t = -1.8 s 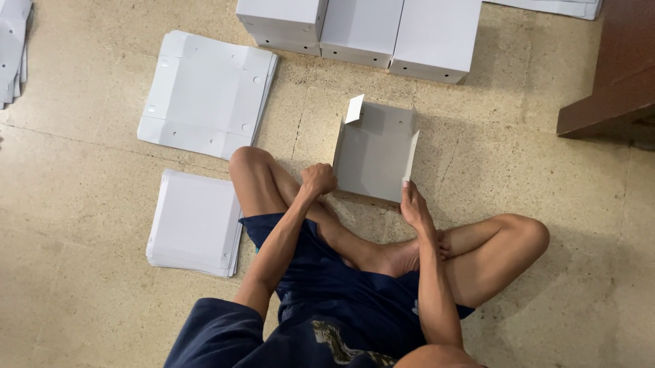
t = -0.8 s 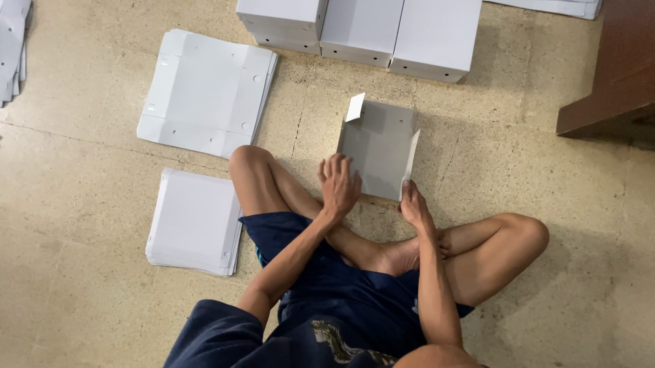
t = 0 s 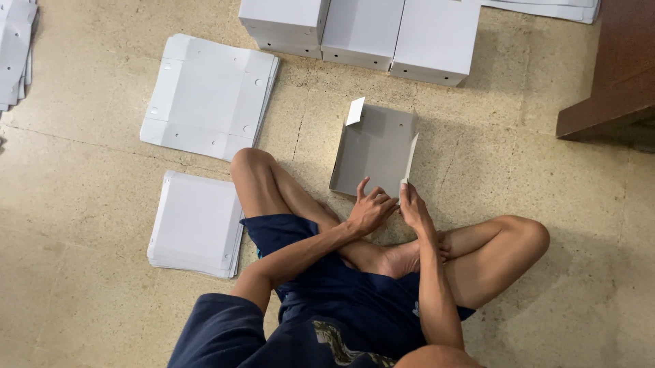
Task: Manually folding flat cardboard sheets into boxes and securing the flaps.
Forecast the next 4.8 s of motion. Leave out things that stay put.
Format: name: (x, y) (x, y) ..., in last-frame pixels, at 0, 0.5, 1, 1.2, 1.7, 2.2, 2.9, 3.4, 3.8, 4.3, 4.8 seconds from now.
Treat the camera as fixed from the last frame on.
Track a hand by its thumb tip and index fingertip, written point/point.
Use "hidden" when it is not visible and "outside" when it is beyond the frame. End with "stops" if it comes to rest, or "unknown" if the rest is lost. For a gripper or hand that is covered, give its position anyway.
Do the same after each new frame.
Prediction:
partly folded white cardboard box with grey interior: (374, 154) (374, 153) (372, 152) (367, 150) (363, 150) (366, 151) (364, 151) (365, 150) (365, 153) (371, 162) (371, 168)
left hand: (396, 205)/(395, 201) (396, 206)/(399, 202) (400, 204)/(399, 198) (394, 199)/(394, 195) (392, 196)/(394, 191) (395, 200)/(398, 192) (395, 198)/(399, 189) (395, 199)/(398, 188) (391, 207)/(394, 188) (350, 177)/(343, 167) (331, 196)/(323, 201)
right hand: (399, 183)/(404, 183) (400, 181)/(405, 182) (406, 182)/(406, 181) (404, 183)/(404, 181) (402, 190)/(400, 198) (406, 191)/(406, 201) (402, 190)/(403, 199) (402, 188)/(402, 193) (401, 193)/(400, 202) (396, 205)/(402, 216) (397, 211)/(410, 219)

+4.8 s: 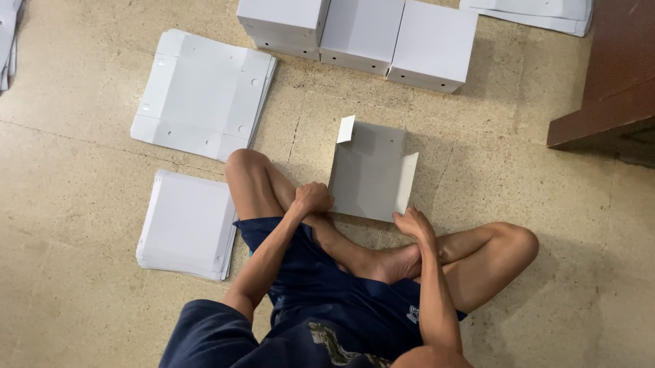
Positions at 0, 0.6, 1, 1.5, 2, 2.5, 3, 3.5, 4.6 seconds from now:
left hand: (327, 198)/(319, 202) (324, 199)/(320, 203) (326, 201)/(317, 202) (324, 201)/(319, 203) (324, 199)/(320, 202) (326, 199)/(319, 202) (323, 197)/(319, 202) (330, 193)/(323, 200) (364, 147)/(355, 136)
right hand: (394, 214)/(406, 222) (396, 215)/(406, 222) (396, 210)/(406, 219) (393, 216)/(404, 222) (395, 216)/(405, 223) (392, 217)/(404, 222) (395, 219)/(403, 224) (395, 212)/(407, 220) (389, 147)/(395, 149)

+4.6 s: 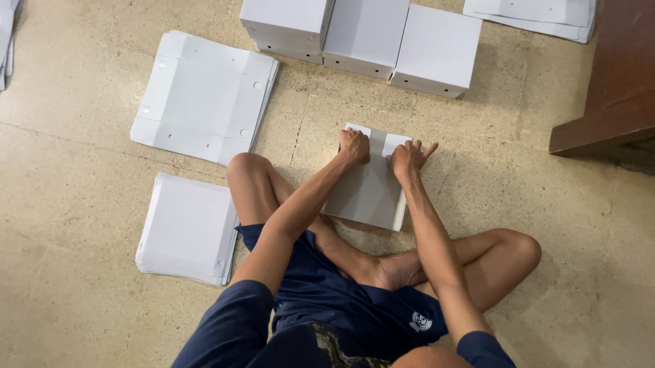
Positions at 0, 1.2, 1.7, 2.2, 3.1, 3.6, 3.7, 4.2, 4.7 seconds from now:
partly folded white cardboard box with grey interior: (368, 179) (371, 179) (374, 180) (373, 182) (373, 193) stops
left hand: (366, 153)/(358, 141) (371, 147)/(360, 131) (376, 137)/(363, 124) (346, 135)/(352, 130) (349, 162)/(356, 147) (347, 161)/(353, 151) stops
right hand: (393, 154)/(398, 157) (393, 147)/(406, 147) (401, 134)/(411, 133) (410, 148)/(413, 149) (412, 176)/(406, 158) (411, 178)/(404, 165) stops

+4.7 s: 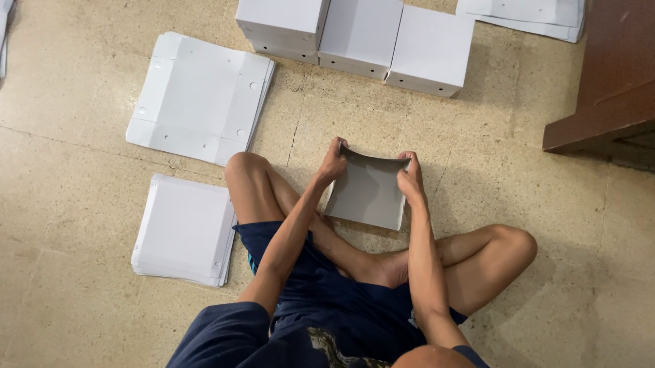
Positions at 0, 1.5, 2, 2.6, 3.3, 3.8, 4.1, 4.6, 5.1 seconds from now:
left hand: (343, 158)/(348, 147) (344, 155)/(345, 139) (340, 155)/(336, 141) (340, 161)/(346, 142) (335, 153)/(338, 155) (355, 163)/(351, 136) (404, 165)/(403, 169) (414, 168)/(404, 165) (411, 170)/(404, 164)
right hand: (403, 174)/(397, 158) (404, 175)/(398, 160) (405, 169)/(402, 173) (408, 176)/(404, 152) (405, 165)/(406, 165) (408, 172)/(410, 165) (407, 174)/(413, 151) (418, 159)/(406, 150) (415, 159)/(407, 152)

